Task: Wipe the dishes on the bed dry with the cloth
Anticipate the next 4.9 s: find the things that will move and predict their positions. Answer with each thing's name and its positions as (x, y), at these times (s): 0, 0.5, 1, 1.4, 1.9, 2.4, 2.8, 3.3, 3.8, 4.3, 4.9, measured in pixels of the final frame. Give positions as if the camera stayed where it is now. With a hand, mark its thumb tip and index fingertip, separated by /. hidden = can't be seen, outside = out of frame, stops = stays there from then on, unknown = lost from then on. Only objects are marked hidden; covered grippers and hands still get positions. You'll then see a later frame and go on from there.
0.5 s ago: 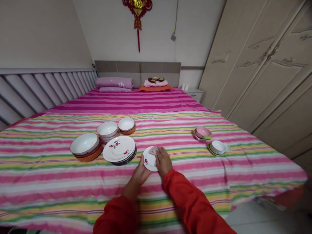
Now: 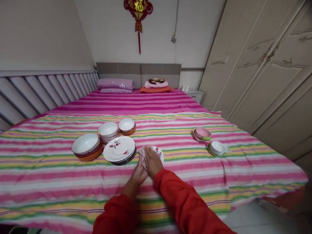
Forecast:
pale pink cloth: (144, 153) (146, 165) (154, 155) (144, 162) (155, 166) (144, 166) (154, 168) (154, 165) (165, 162) (146, 153) (161, 157)
left hand: (142, 155)/(149, 149) (142, 154)/(153, 152) (144, 155)/(152, 150) (141, 154)/(154, 154) (144, 154)/(152, 150) stops
right hand: (145, 158)/(142, 149) (149, 173)/(145, 160) (157, 156)/(154, 146) (142, 173)/(142, 158) (158, 160)/(154, 150) (144, 163)/(140, 152) (152, 162)/(152, 152) (154, 160)/(149, 154) (166, 148)/(165, 153) (147, 153)/(143, 147) (163, 162)/(160, 153)

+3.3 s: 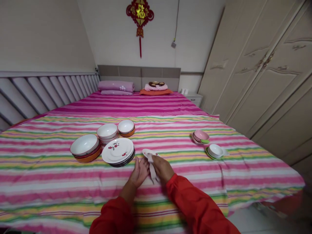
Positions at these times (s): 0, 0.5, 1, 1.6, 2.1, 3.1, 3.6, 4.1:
pale pink cloth: (152, 168) (163, 165) (145, 156) (159, 160) (142, 158) (154, 165) (145, 156) (154, 163)
small white floral plate: (150, 154) (152, 158) (151, 160) (151, 158) (153, 159) (151, 159) (155, 159) (150, 158)
left hand: (138, 156)/(147, 152) (146, 158)/(150, 153) (143, 156)/(149, 151) (144, 157)/(150, 152) (141, 158)/(147, 153) (144, 157)/(152, 153) stops
right hand: (152, 163)/(147, 156) (165, 150)/(163, 155) (145, 155)/(142, 149) (162, 164)/(158, 155) (142, 162)/(139, 155) (157, 171)/(153, 161) (145, 154)/(143, 149) (159, 170)/(156, 160)

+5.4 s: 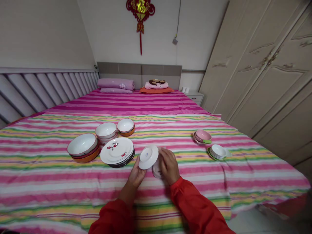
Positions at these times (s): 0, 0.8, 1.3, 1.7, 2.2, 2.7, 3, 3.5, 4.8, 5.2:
pale pink cloth: (157, 168) (163, 163) (163, 163) (163, 163) (159, 162) (158, 161) (159, 162) (159, 161) (150, 160) (145, 156)
small white floral plate: (148, 157) (181, 146) (196, 151) stops
small white floral plate: (117, 150) (117, 150) (117, 150) (117, 150) (117, 150) (117, 150) (118, 149) (122, 145) (151, 159) (153, 158)
left hand: (139, 157)/(144, 150) (142, 156)/(149, 151) (141, 157)/(149, 151) (142, 157)/(149, 152) (140, 163)/(141, 163) (116, 151)/(104, 151) (111, 150)/(107, 152) (116, 145)/(116, 144) (143, 156)/(150, 152) (141, 155)/(148, 151)
right hand: (162, 159)/(158, 151) (187, 149)/(188, 156) (196, 151)/(199, 157) (183, 156)/(184, 155) (159, 163)/(162, 156) (160, 163)/(162, 157) (160, 163)/(162, 157) (161, 162)/(161, 157) (146, 169)/(148, 155) (147, 165)/(143, 153)

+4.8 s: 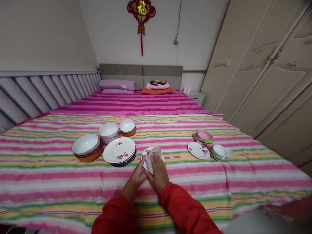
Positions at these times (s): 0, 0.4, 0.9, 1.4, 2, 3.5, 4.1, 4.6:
pale pink cloth: (152, 159) (147, 155) (152, 162) (155, 150) (146, 152) (156, 164) (173, 156) (163, 149)
small white floral plate: (153, 158) (154, 158) (153, 159) (153, 160) (155, 159) (154, 161) (161, 151) (155, 159)
right hand: (148, 168)/(150, 155) (148, 164)/(144, 153) (153, 175)/(148, 163) (156, 156)/(154, 147) (146, 161)/(143, 151) (156, 177)/(151, 163) (169, 147)/(168, 145) (160, 150)/(161, 146)

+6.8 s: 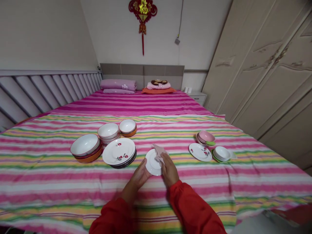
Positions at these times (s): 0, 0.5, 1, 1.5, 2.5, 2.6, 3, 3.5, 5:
pale pink cloth: (159, 153) (149, 153) (159, 163) (147, 154) (146, 157) (147, 154) (159, 155) (149, 149) hidden
small white floral plate: (155, 162) (155, 163) (155, 160) (156, 161) (156, 159) (156, 159) (154, 159) (157, 154) (149, 145)
left hand: (147, 158)/(153, 153) (147, 158)/(152, 153) (145, 157)/(152, 153) (145, 157)/(150, 151) (144, 157)/(148, 151) (145, 157)/(148, 151) (146, 155)/(151, 151) (148, 151)/(151, 147) (139, 144)/(141, 141)
right hand: (163, 161)/(159, 153) (150, 156)/(145, 153) (160, 177)/(157, 166) (148, 157)/(146, 149) (148, 164)/(143, 154) (149, 159)/(145, 151) (160, 157)/(157, 148) (151, 153)/(148, 145) unknown

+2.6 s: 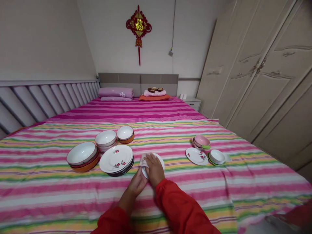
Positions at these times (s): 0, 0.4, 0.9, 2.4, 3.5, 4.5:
pale pink cloth: (144, 161) (157, 161) (147, 156) hidden (158, 171) (149, 153)
small white floral plate: (154, 166) (152, 166) (155, 161) (147, 152) (150, 151) (151, 158)
left hand: (143, 165)/(146, 158) (144, 162)/(149, 158) (146, 158)/(149, 154) (137, 151)/(139, 148) (140, 149)/(146, 146) (140, 154)/(148, 150)
right hand: (147, 166)/(143, 158) (158, 163)/(154, 155) (149, 160)/(146, 152) unknown

